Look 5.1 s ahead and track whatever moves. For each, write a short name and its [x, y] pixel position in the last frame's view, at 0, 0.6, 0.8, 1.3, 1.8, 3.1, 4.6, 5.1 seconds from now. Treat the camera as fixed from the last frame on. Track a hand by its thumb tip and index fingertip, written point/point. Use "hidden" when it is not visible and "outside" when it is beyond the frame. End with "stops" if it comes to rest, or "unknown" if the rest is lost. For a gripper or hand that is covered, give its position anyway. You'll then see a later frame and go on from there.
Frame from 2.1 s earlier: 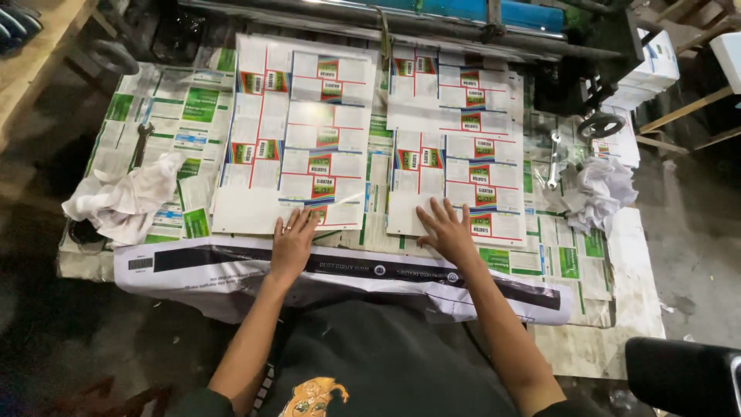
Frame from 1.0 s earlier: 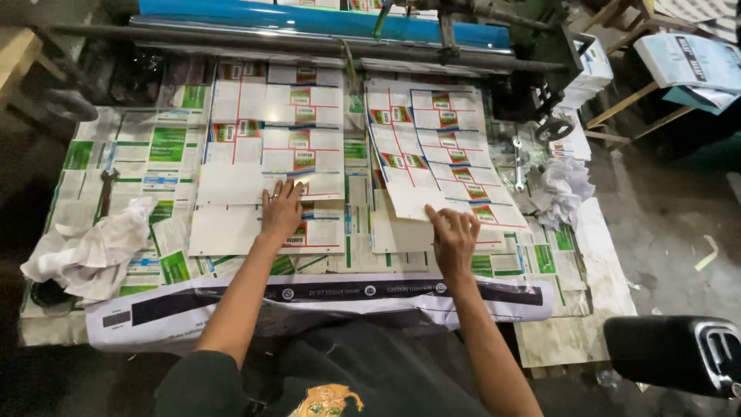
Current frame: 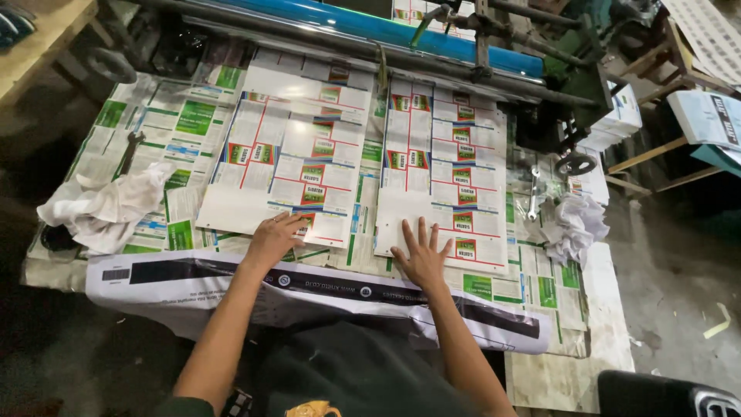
printed label sheet: [289, 156] [295, 147] [293, 146] [290, 139] [292, 143] [309, 96] hidden hidden
printed label sheet: hidden hidden hidden hidden hidden [289, 169] [297, 158] [303, 159]
printed label sheet: [446, 166] [462, 154] [458, 114] [458, 114] hidden hidden hidden hidden
printed label sheet: hidden hidden [444, 215] [447, 176] [445, 174] [441, 174] [450, 122] hidden
left hand: [302, 244]/[305, 220] [297, 241]/[304, 217] [295, 230]/[300, 225] [301, 239]/[302, 230] [305, 235]/[310, 216] [309, 259]/[306, 223] [308, 249]/[315, 227] [310, 254]/[317, 232]
right hand: [392, 249]/[405, 220] [394, 220]/[407, 191] [393, 258]/[405, 216] [422, 234]/[417, 225] [411, 259]/[410, 242] [391, 269]/[404, 239] [425, 256]/[418, 241] [413, 278]/[411, 264]

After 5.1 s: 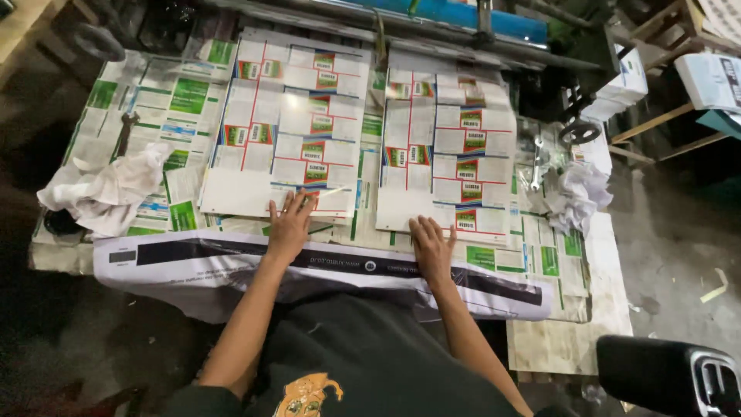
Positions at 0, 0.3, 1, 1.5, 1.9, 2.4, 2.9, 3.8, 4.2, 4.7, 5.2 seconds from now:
printed label sheet: [292, 124] [287, 109] [278, 61] [290, 54] hidden hidden hidden hidden hidden hidden hidden
printed label sheet: hidden hidden [260, 165] [278, 143] [283, 127] [281, 124] [279, 115] [268, 91] [282, 52] [282, 52] hidden
printed label sheet: hidden hidden hidden hidden hidden hidden hidden [239, 193] [239, 193] [274, 134] [280, 122]
printed label sheet: [447, 151] [446, 138] [431, 120] [433, 127] [428, 116] [432, 107] [431, 81] hidden hidden hidden hidden
printed label sheet: hidden hidden hidden hidden [445, 207] [445, 207] [445, 207] [429, 134] [432, 130] [429, 129] [433, 121]
left hand: [309, 222]/[314, 200] [307, 203]/[309, 180] [315, 158]/[311, 133] [301, 221]/[301, 193] [287, 181]/[291, 168] [288, 207]/[294, 192] [295, 208]/[302, 192] [292, 169]/[295, 151] [306, 211]/[291, 180] [295, 216]/[294, 198] [298, 215]/[298, 194]
right hand: [414, 239]/[411, 225] [409, 240]/[414, 218] [394, 231]/[405, 202] [394, 215]/[407, 185] [392, 212]/[407, 180] [396, 188]/[412, 161] [403, 227]/[407, 197] [414, 202]/[414, 195] [399, 233]/[400, 210] [384, 234]/[395, 203] [380, 210]/[394, 182]

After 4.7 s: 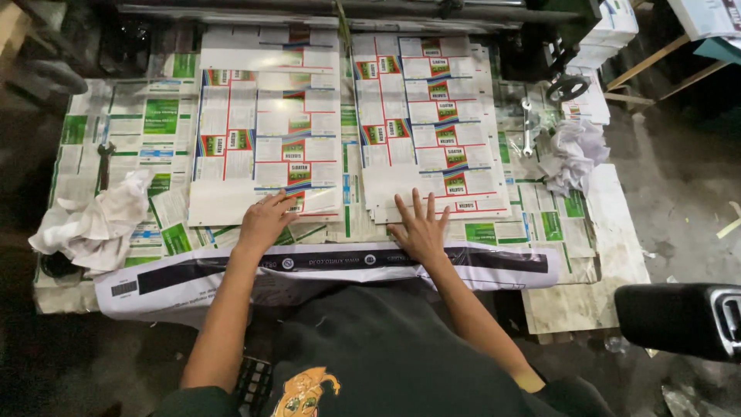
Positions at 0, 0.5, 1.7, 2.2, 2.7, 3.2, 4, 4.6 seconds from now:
printed label sheet: [269, 137] [273, 124] [271, 97] [278, 110] [279, 58] [279, 58] hidden hidden
printed label sheet: hidden hidden hidden [131, 250] [131, 250] [274, 126] [275, 108] [274, 119]
printed label sheet: [424, 118] [428, 109] [429, 31] hidden hidden hidden hidden hidden
printed label sheet: hidden [448, 204] [439, 121] [434, 109] [436, 137] [433, 118] [437, 86] [430, 61]
printed label sheet: hidden hidden hidden hidden hidden hidden [447, 181] [438, 141]
left hand: [296, 217]/[294, 199] [299, 217]/[298, 195] [297, 189]/[302, 168] [313, 179]/[312, 153] [316, 210]/[307, 183] [304, 218]/[300, 194] [287, 174]/[288, 148] [306, 203]/[309, 182]
right hand: [388, 228]/[395, 196] [381, 204]/[393, 174] [421, 191]/[422, 196] [449, 172]/[442, 164] [406, 234]/[412, 208] [392, 220]/[404, 186] [387, 195]/[400, 157] [431, 205]/[424, 202]

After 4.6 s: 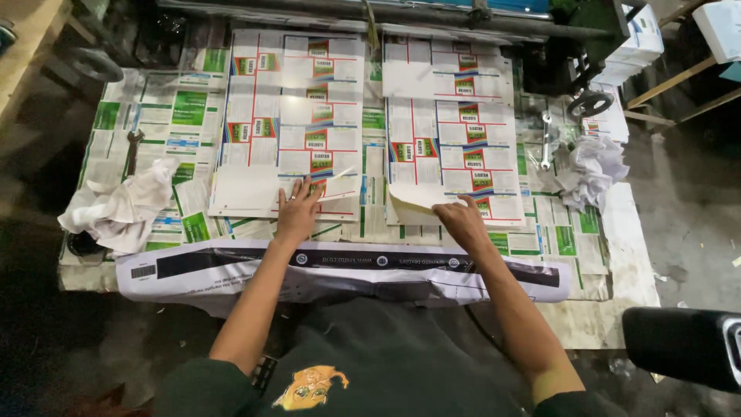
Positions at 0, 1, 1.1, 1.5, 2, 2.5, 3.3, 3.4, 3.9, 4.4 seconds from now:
printed label sheet: [292, 122] [299, 60] [299, 60] [299, 60] hidden hidden hidden hidden hidden hidden
printed label sheet: hidden [284, 156] [284, 156] [289, 131] [292, 126] [282, 120] [292, 112] [292, 107] [294, 91] [300, 60]
printed label sheet: [452, 148] [434, 133] [435, 127] [444, 116] [457, 118] [443, 59] [443, 59] [443, 59] hidden hidden
printed label sheet: hidden hidden hidden hidden hidden [450, 172] [451, 141] [451, 136] [455, 127] [447, 128]
left hand: [317, 205]/[321, 185] [326, 203]/[319, 177] [329, 224]/[318, 191] [313, 219]/[317, 199] [307, 210]/[312, 196] [309, 188]/[309, 189] [305, 191]/[313, 181] [305, 186]/[314, 176] [317, 177]/[315, 153] [321, 238]/[319, 199]
right hand: [442, 212]/[435, 209] [408, 251]/[416, 221] [408, 247]/[417, 216] [400, 221]/[414, 191] [396, 205]/[411, 175] [403, 211]/[416, 180] [433, 215]/[426, 206] [438, 212]/[433, 209] [445, 195]/[441, 180] [415, 237]/[424, 208]

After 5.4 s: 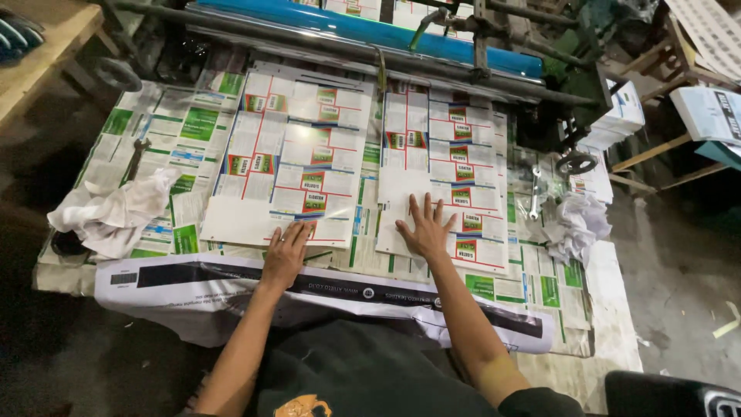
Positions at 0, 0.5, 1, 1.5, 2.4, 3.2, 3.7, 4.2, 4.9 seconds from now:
printed label sheet: [292, 154] [285, 143] [282, 140] [278, 145] [296, 117] [311, 87] hidden hidden hidden
printed label sheet: hidden hidden hidden hidden [270, 210] [286, 159] [289, 149] [287, 155] [288, 144]
printed label sheet: [440, 148] [441, 106] [441, 106] hidden hidden hidden hidden hidden hidden
printed label sheet: hidden [440, 199] [445, 177] [443, 171] [450, 170] [448, 156] [445, 148] [445, 117] hidden
printed label sheet: hidden hidden hidden hidden hidden hidden [444, 235] [441, 195] [444, 174]
left hand: [306, 246]/[307, 225] [297, 234]/[305, 212] [303, 227]/[308, 209] [306, 232]/[311, 213] [321, 192]/[321, 168] [301, 241]/[309, 219] [300, 210]/[289, 218] [299, 245]/[289, 237] [299, 226]/[306, 212]
right hand: [396, 223]/[412, 195] [398, 265]/[407, 227] [412, 253]/[405, 231] [409, 250]/[420, 247] [420, 246]/[416, 233] [397, 246]/[412, 218] [394, 240]/[409, 209] [407, 258]/[401, 235] [416, 255]/[414, 240]

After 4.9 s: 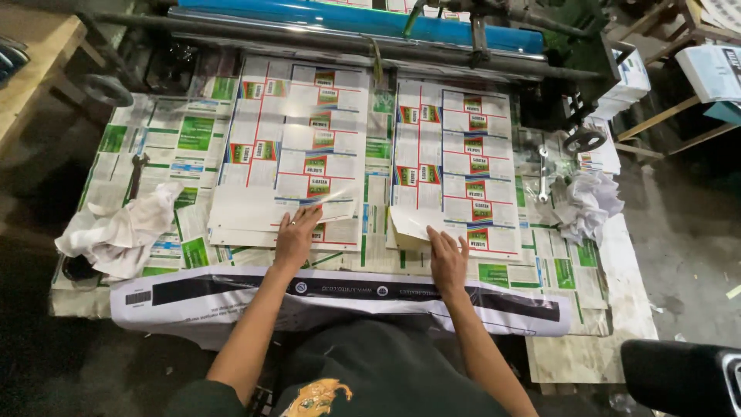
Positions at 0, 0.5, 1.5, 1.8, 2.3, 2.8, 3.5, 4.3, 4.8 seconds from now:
printed label sheet: [295, 144] [298, 116] [303, 82] hidden hidden hidden hidden hidden hidden
printed label sheet: hidden [276, 213] [293, 163] [299, 156] [304, 161] [305, 155] [313, 110] [313, 110] hidden
printed label sheet: hidden hidden hidden hidden hidden hidden [288, 200] [294, 162] [291, 150]
printed label sheet: [455, 162] [460, 150] [447, 147] [447, 132] [449, 108] hidden hidden hidden hidden
printed label sheet: hidden hidden [459, 234] [459, 234] [454, 191] [454, 175] [449, 167] [449, 154] [451, 115]
left hand: [312, 225]/[319, 210] [322, 187]/[326, 171] [308, 243]/[315, 228] [305, 223]/[311, 202] [320, 243]/[327, 222] [325, 225]/[330, 205] [335, 221]/[332, 194] [317, 245]/[319, 225] [309, 226]/[308, 227]
right hand: [432, 246]/[429, 230] [448, 209]/[445, 194] [400, 225]/[413, 196] [399, 214]/[412, 184] [426, 249]/[419, 230] [439, 235]/[437, 232] [418, 272]/[428, 246] [408, 225]/[421, 197] [415, 264]/[420, 226]

